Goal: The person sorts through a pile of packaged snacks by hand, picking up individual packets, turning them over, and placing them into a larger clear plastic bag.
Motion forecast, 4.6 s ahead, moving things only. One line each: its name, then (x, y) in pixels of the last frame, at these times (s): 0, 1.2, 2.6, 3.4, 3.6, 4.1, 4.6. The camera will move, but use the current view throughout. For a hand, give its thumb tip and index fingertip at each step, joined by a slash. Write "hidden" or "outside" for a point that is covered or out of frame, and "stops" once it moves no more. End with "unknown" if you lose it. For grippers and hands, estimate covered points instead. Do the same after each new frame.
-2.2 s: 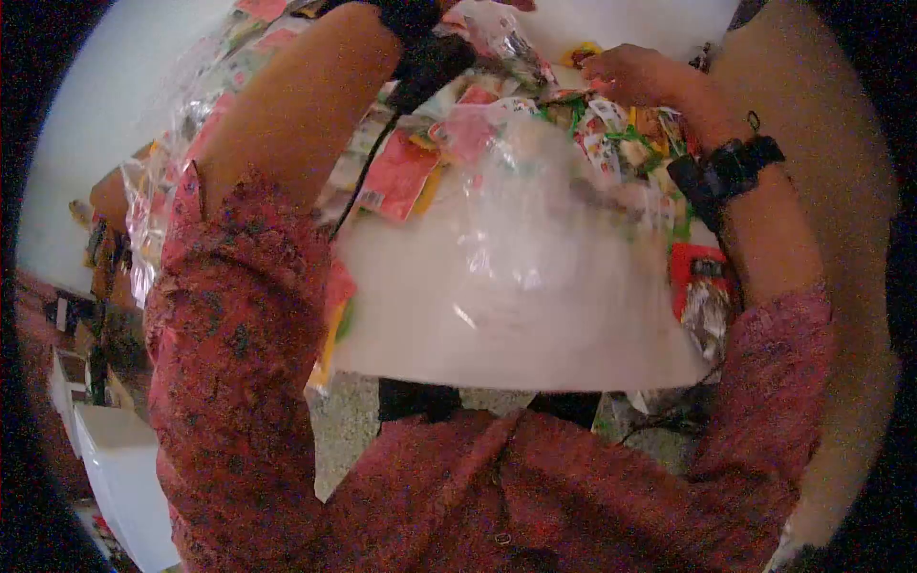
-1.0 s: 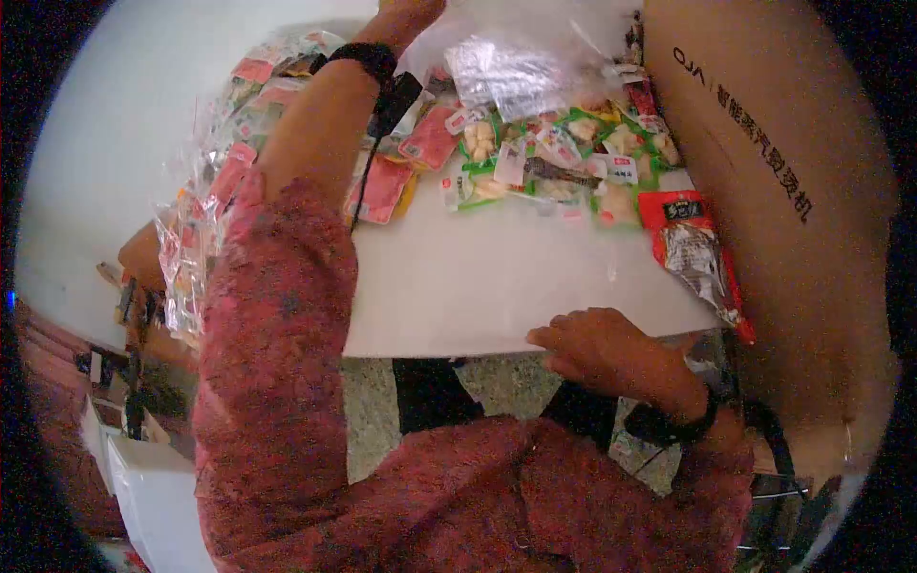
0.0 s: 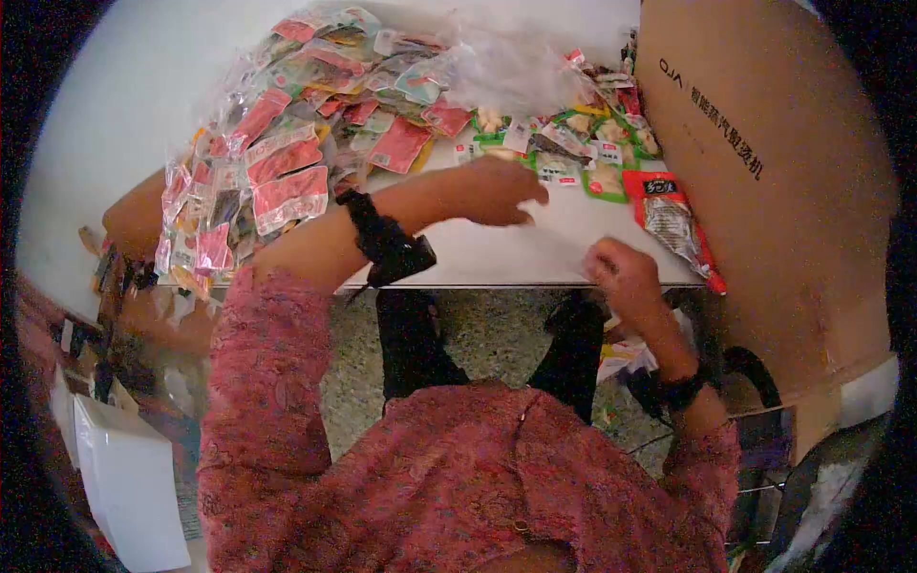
clear zip bag: (527, 251) (490, 289) (544, 296) (483, 306) (465, 263) (473, 260) (511, 282)
left hand: (530, 221)/(542, 198) (500, 282)/(496, 280) (491, 296)/(510, 289) (483, 144)/(496, 142) (462, 152)/(470, 134) (520, 187)/(530, 171) (544, 211)/(545, 207)
right hand: (594, 262)/(598, 258) (504, 294)/(518, 295) (590, 240)/(591, 255) (576, 209)/(572, 219) (577, 169)/(568, 175) (507, 182)/(504, 176) (552, 216)/(552, 221)

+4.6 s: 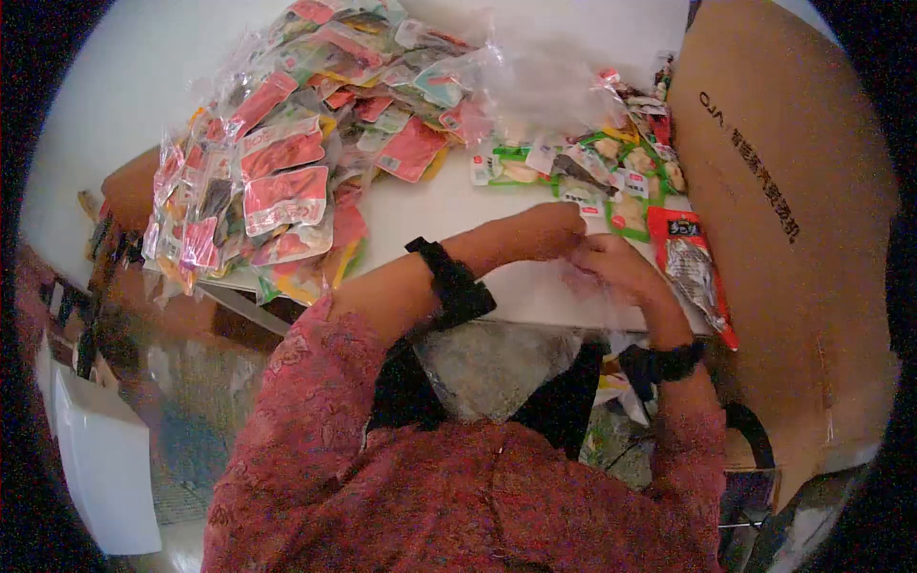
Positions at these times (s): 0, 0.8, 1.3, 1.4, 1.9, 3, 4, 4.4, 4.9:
clear zip bag: (519, 315) (516, 284) (530, 285) (537, 277) (533, 248) (505, 260) stops
green snack packet with pale meat: (629, 209) (628, 173) (627, 149) (603, 127) (533, 154) (548, 186) (559, 183) stops
left hand: (563, 243)/(565, 238) (571, 205)/(557, 207) (584, 205)/(582, 211) (577, 179)/(577, 182) (524, 128)/(530, 132) (525, 142)/(539, 158) (544, 170)/(553, 169) (544, 171)/(550, 175) (544, 167)/(547, 177)
right hand: (574, 253)/(572, 258) (614, 230)/(628, 194) (647, 143)/(641, 143) (622, 138)/(619, 130) (563, 150)/(541, 151) (573, 147)/(563, 157) (580, 144)/(567, 151) stops

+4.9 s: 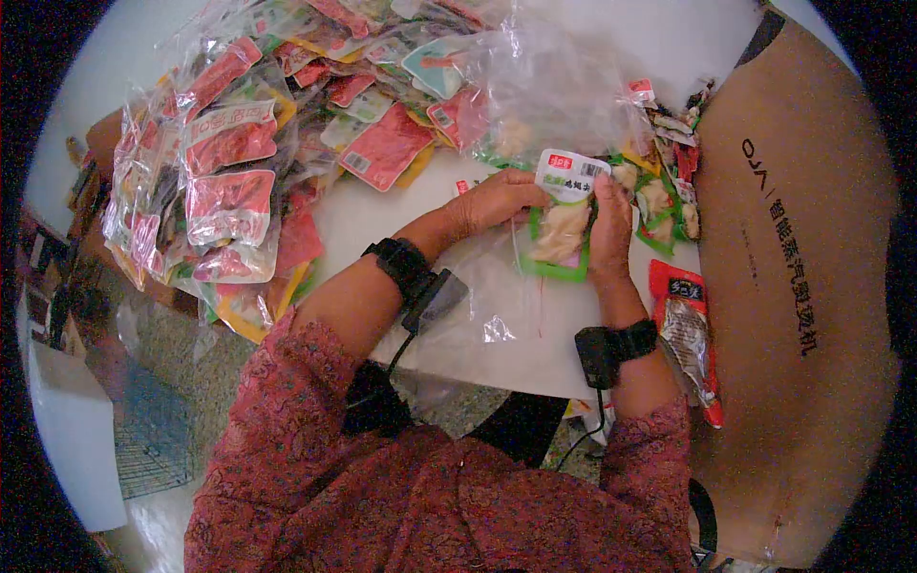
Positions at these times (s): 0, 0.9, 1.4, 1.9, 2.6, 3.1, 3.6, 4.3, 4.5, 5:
clear zip bag: (480, 305) (479, 309) (478, 310) (493, 308) (494, 313) (498, 318) (498, 319) (489, 309) stops
green snack packet with pale meat: (563, 216) (569, 213) (574, 227) (560, 221) (557, 228) (557, 231) (558, 232) (568, 216) (561, 217) (500, 258)
left hand: (547, 199)/(548, 211) (554, 198)/(558, 208) (567, 213)/(581, 216) (556, 170)/(582, 203) (551, 191)/(565, 212) (558, 212)/(564, 218) (560, 196)/(559, 220) (544, 213)/(541, 213) (550, 199)/(548, 193) (531, 192)/(532, 188)
right hand: (604, 178)/(586, 179) (608, 178)/(592, 178) (598, 181)/(555, 169) (607, 179)/(598, 179) (598, 184)/(585, 182) (601, 182)/(587, 180) (591, 181)/(581, 178) (605, 177)/(603, 164) (600, 177)/(594, 162) (553, 211)/(544, 202)

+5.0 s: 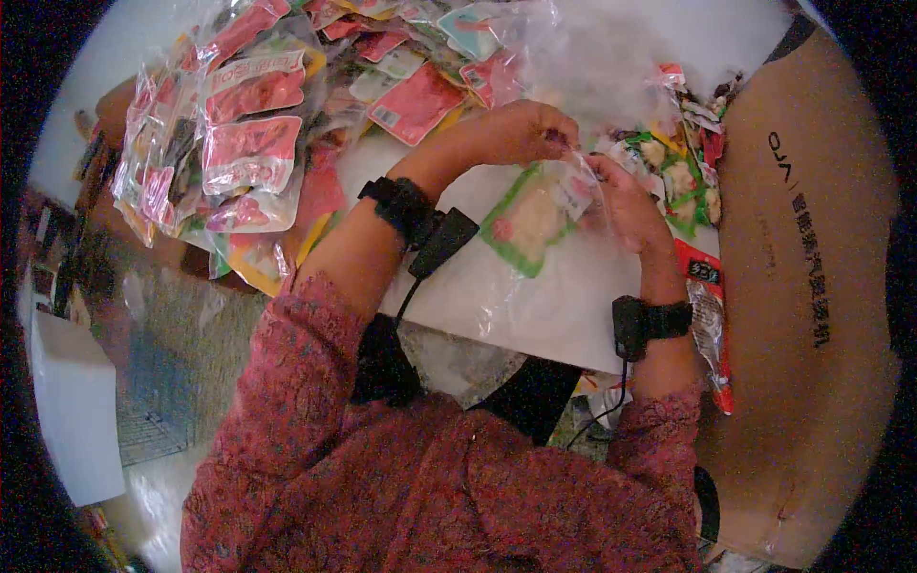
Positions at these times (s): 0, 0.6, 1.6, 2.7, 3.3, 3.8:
clear zip bag: (513, 272) (523, 282) (525, 283) (536, 262) (526, 277) (531, 276)
green snack packet with pale meat: (536, 215) (515, 290) stops
green snack packet with pale chunks: (651, 152) (651, 152) (659, 145) (606, 117) (614, 210) (599, 194)
left hand: (565, 156)/(567, 152) (583, 211)/(573, 207) (582, 208)/(576, 205) (584, 124)/(600, 144) (607, 179)/(604, 196) (588, 160)/(593, 165)
right hand: (585, 178)/(575, 169) (665, 165)/(672, 164) (684, 158)/(671, 146) (643, 150)/(637, 132) (638, 160)/(624, 154) (618, 158)/(606, 149)

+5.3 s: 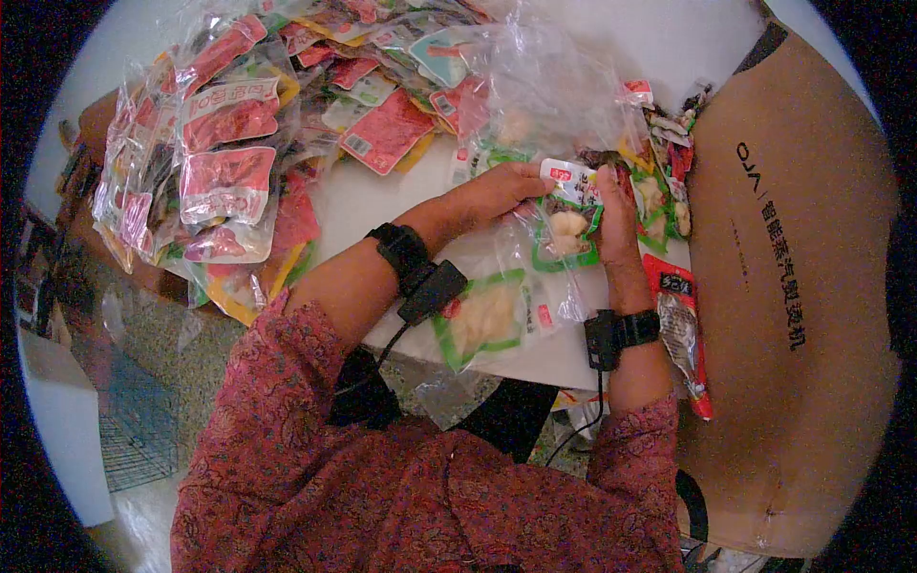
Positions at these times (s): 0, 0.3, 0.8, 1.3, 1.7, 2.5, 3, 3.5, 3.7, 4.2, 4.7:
green snack packet with pale chunks: (567, 218) (568, 217) (567, 218) (583, 203) (582, 200) (577, 210) (588, 207) (585, 209) (584, 210) (583, 208) (588, 195)
left hand: (555, 187)/(561, 196) (555, 186)/(560, 197) (556, 186)/(561, 197) (567, 219)/(567, 223) (563, 207)/(558, 218) (564, 233)/(564, 231) (576, 228)/(582, 218) (573, 230)/(586, 212) (574, 233)/(586, 216) (570, 230)/(586, 214) (540, 215)/(535, 218)
right hand: (607, 169)/(587, 166) (604, 170)/(580, 169) (604, 169)/(581, 166) (622, 171)/(605, 172) (627, 170)/(605, 167) (600, 185)/(597, 164) (625, 171)/(609, 167) (625, 172)/(614, 164) (622, 173)/(611, 164) (622, 171)/(615, 162) (634, 167)/(624, 171)

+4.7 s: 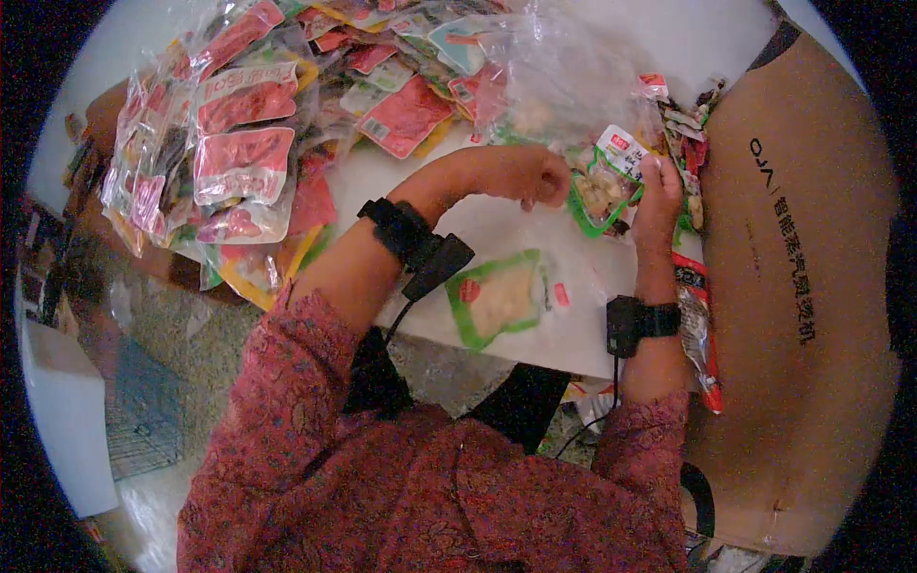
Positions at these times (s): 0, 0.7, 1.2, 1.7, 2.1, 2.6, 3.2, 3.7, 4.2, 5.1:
clear zip bag: (513, 284) (512, 273) (521, 266) (516, 273) stops
green snack packet with pale chunks: (606, 182) (533, 210) (507, 255) stops
yellow snack packet: (648, 142) (648, 142) (648, 142) (648, 142) (648, 142) (648, 152) (599, 156) (547, 141) (557, 140) (556, 144)
left hand: (559, 201)/(554, 203) (580, 159)/(575, 160) (573, 168)/(566, 175) (569, 180)/(565, 186) (567, 184)/(561, 186) (565, 183)/(562, 184) (569, 154)/(570, 172) (530, 110)/(543, 135) (539, 119)/(546, 135) (540, 119)/(547, 141)
right hand: (651, 157)/(640, 161) (591, 172)/(579, 164) (626, 169)/(626, 160) (659, 183)/(663, 171) (653, 157)/(660, 142) (641, 153)/(667, 110) (626, 168)/(620, 156) (573, 141)/(561, 135) (587, 148)/(580, 148) (583, 141)/(571, 142)

